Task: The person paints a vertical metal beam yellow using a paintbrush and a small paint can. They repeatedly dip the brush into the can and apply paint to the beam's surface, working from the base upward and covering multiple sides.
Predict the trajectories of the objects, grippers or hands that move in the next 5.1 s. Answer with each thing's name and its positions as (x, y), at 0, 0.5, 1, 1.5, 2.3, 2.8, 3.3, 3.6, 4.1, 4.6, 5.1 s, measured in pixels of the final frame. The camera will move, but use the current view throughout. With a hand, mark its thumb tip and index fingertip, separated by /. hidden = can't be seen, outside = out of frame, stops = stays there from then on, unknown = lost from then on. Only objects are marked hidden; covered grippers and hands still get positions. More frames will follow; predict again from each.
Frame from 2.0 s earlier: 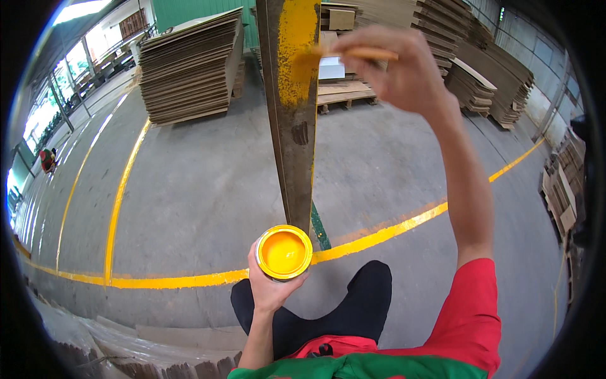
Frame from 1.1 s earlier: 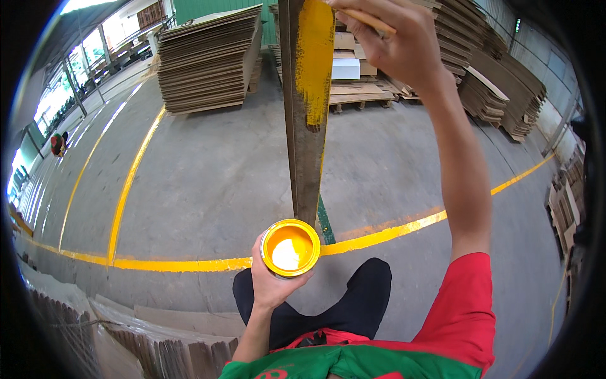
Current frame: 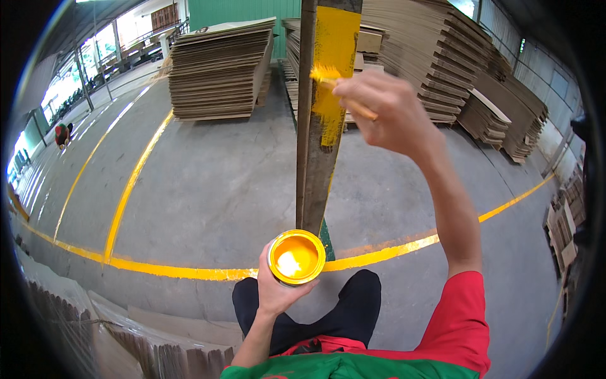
small can of yellow paint: (295, 258) (297, 259) (305, 236) (317, 223) (322, 225) (314, 213) (310, 250) (305, 256) stops
paintbrush with orange handle: (343, 93) (329, 164) (350, 135) (337, 200) (363, 183) (370, 170) (377, 63) (332, 151) (338, 94) (332, 110) (337, 49)
left hand: (317, 281)/(278, 240) (317, 282)/(279, 242) (324, 260)/(287, 219) (334, 246)/(299, 204) (339, 248)/(306, 205) (332, 236)/(298, 197) (328, 271)/(294, 233) (324, 277)/(290, 241) (321, 279)/(287, 243) stops
right hand: (347, 91)/(340, 83) (338, 165)/(333, 164) (355, 134)/(345, 129) (333, 203)/(340, 190) (368, 191)/(366, 180) (378, 181)/(374, 172) (369, 71)/(360, 61) (340, 164)/(334, 160) (340, 103)/(329, 93) (340, 119)/(330, 114) (338, 58)/(329, 48)

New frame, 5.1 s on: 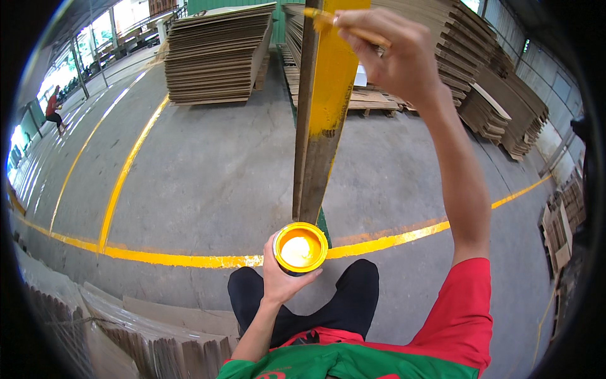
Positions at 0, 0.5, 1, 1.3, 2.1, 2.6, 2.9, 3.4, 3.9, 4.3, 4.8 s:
small can of yellow paint: (300, 248) (299, 249) (300, 249) (301, 251) (296, 252) (295, 250) (299, 250) (298, 251) (298, 252) (301, 257) (300, 264)
paintbrush with orange handle: (347, 27) (336, 81) (342, 35) (340, 55) (381, 54) (381, 87) (396, 48) (386, 78) (376, 86) (342, 153) (347, 138)
left hand: (319, 270)/(284, 232) (317, 269)/(281, 233) (319, 270)/(284, 233) (320, 272)/(284, 235) (313, 273)/(280, 237) (313, 273)/(279, 236) (317, 273)/(282, 235) (317, 273)/(284, 236) (316, 274)/(283, 235) (319, 280)/(286, 241) (317, 284)/(286, 248)
right hand: (348, 37)/(338, 25) (342, 82)/(337, 75) (346, 53)/(337, 42) (345, 60)/(339, 53) (384, 61)/(377, 51) (386, 95)/(383, 86) (401, 62)/(399, 54) (392, 82)/(387, 73) (380, 98)/(376, 90) (351, 160)/(341, 154) (353, 149)/(346, 145)

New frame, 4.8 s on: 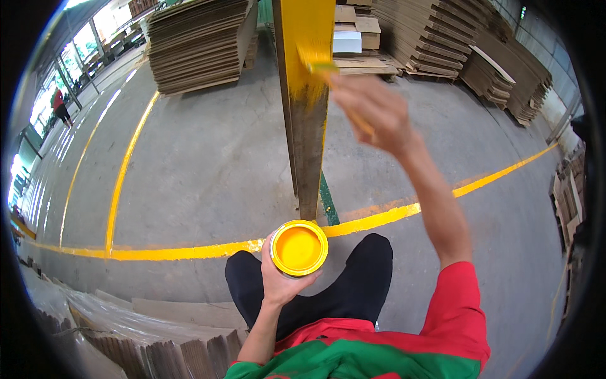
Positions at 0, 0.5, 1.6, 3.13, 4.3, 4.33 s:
small can of yellow paint: (298, 248) hidden (301, 248) (313, 210) (300, 230) (299, 230)
paintbrush with orange handle: (336, 90) (346, 79) (407, 29) (345, 175) (347, 83) (349, 85)
right hand: (346, 104)/(335, 97) (357, 84)/(340, 75) (380, 35)/(380, 25) (343, 168)/(350, 160) (348, 104)/(339, 97) (347, 102)/(338, 96)

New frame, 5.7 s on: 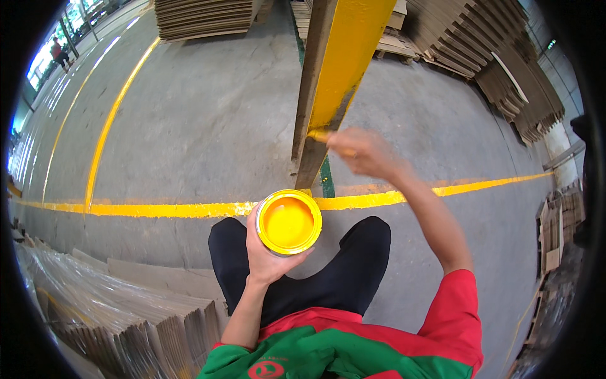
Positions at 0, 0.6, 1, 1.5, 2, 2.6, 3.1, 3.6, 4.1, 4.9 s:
small can of yellow paint: (288, 223) (263, 191) (247, 208) (268, 209) (278, 209) (312, 186) (320, 194) (313, 190) (312, 194) (312, 197)
paintbrush with orange handle: (331, 142) (372, 99) (353, 145) (430, 22) (378, 120) (342, 168) (371, 163) (376, 197) (407, 30) (384, 89)
left hand: (310, 250)/(265, 202) (279, 225)/(239, 170) (267, 235)/(228, 190) (284, 234)/(252, 192) (296, 232)/(265, 190) (327, 214)/(294, 162) (332, 220)/(302, 171) (329, 215)/(297, 168) (324, 219)/(298, 172) (324, 223)/(300, 176)
right hand: (338, 151)/(332, 143) (382, 116)/(377, 111) (358, 152)/(352, 148) (429, 46)/(426, 40) (380, 134)/(380, 123) (344, 159)/(352, 149) (372, 153)/(380, 146) (389, 208)/(383, 208) (410, 39)/(407, 24) (389, 104)/(385, 98)

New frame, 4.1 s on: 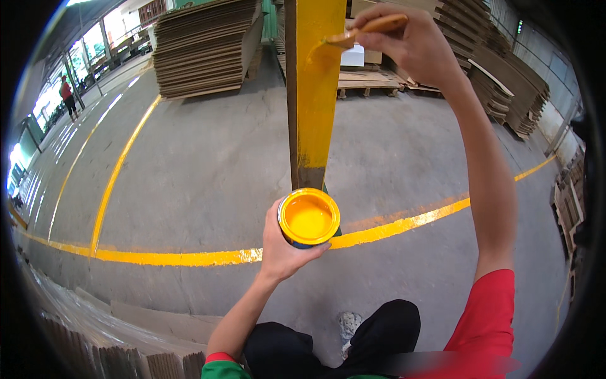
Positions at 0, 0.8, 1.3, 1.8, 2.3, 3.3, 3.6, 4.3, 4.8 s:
small can of yellow paint: (309, 218) (310, 222) (313, 222) (313, 222) (314, 224) (286, 245) (278, 246) (278, 249) (276, 252)
paintbrush with orange handle: (358, 35) (351, 92) outside (350, 106) outside (327, 122) (312, 182) (380, 125) (321, 218)
left hand: (325, 243)/(293, 198) (326, 248)/(295, 203) (328, 248)/(299, 202) (329, 250)/(300, 202) (330, 253)/(300, 203) (304, 270)/(270, 229) (297, 271)/(260, 230) (296, 273)/(259, 233) (295, 276)/(257, 236)
right hand: (363, 42)/(357, 30) (361, 106)/(354, 98) (377, 7)/outside (360, 120)/(352, 114) outside (334, 131)/(327, 126) (322, 196)/(317, 193) (361, 119)/(354, 114) (328, 225)/(321, 221)

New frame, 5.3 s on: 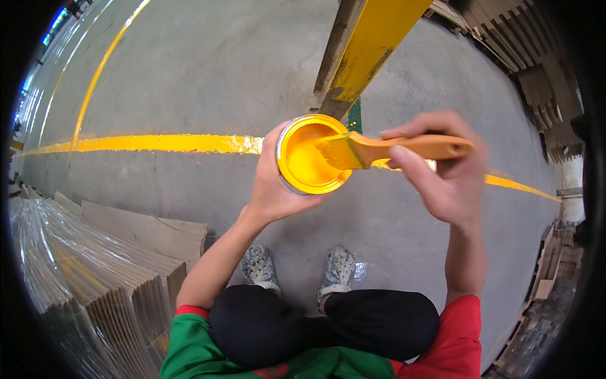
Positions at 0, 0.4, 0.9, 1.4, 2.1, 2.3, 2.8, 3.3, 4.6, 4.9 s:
small can of yellow paint: (314, 154) (338, 149) (352, 112) (355, 100) (334, 136) (308, 158) (288, 168) (281, 173) (253, 175) hidden
paintbrush with orange handle: (390, 150) (374, 130) (415, 88) (418, 78) hidden hidden (410, 60) (353, 122) (346, 147) (335, 129)
left hand: (326, 188)/(295, 122) (344, 178)/(319, 116) (361, 148)/(334, 81) (368, 140)/(338, 68) (346, 174)/(314, 104) (324, 196)/(290, 129) (306, 205)/(264, 142) (301, 209)/(255, 146) (276, 210)/(226, 153) unknown
right hand: (397, 149)/(404, 133) (377, 125)/(383, 117) (435, 86)/(438, 69) (432, 78)/(433, 60) unknown

